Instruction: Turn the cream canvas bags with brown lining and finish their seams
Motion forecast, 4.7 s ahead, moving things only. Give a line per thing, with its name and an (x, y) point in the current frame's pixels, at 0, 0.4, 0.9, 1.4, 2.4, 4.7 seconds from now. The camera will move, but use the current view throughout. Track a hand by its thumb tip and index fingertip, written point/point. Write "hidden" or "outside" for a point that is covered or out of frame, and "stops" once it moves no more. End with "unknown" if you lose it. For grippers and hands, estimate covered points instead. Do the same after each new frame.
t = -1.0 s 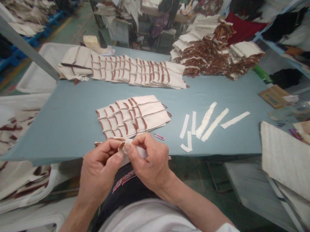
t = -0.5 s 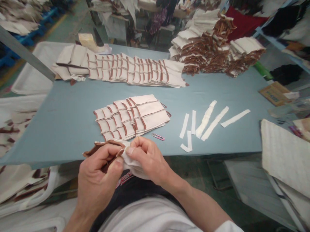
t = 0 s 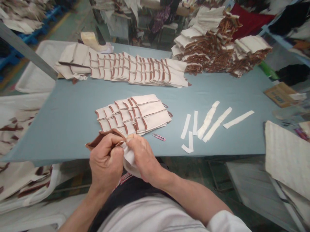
cream canvas bag with brown lining: (124, 153) (133, 165) (128, 179) (135, 179) (127, 180) (144, 216)
left hand: (121, 148)/(124, 152) (120, 143)/(124, 152) (112, 154)/(118, 164) (119, 159)/(131, 167) (103, 159)/(110, 154) unknown
right hand: (124, 141)/(131, 149) (136, 133)/(135, 121) (118, 155)/(135, 155) (123, 168)/(135, 162) (130, 164)/(128, 165) (130, 194)/(148, 187)

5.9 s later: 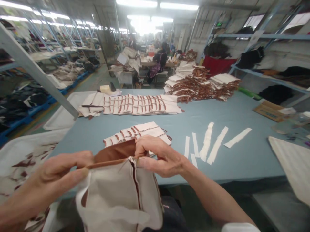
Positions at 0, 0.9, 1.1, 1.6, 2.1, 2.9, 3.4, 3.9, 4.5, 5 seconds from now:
cream canvas bag with brown lining: (122, 190) (139, 178) (136, 178) (126, 176) (125, 185) (129, 194) (127, 194) (125, 190) (123, 182) (134, 186)
right hand: (134, 163)/(142, 165) (139, 152)/(145, 153) (136, 154)/(141, 154) (131, 153)/(131, 158) (129, 159)/(131, 163) (134, 168)/(135, 172) (126, 169)/(130, 170) (126, 169)/(133, 166) (129, 158)/(136, 155) (127, 166)/(131, 168)

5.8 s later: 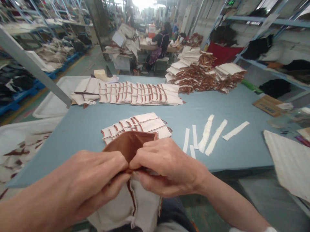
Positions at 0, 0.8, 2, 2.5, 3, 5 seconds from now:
cream canvas bag with brown lining: (130, 187) (136, 184) (145, 189) (148, 196) (150, 196) (144, 183)
right hand: (137, 169)/(137, 178) (134, 156)/(141, 155) (139, 167)/(143, 170) (137, 166)/(141, 170) (137, 175)/(144, 172) (140, 162)/(142, 168)

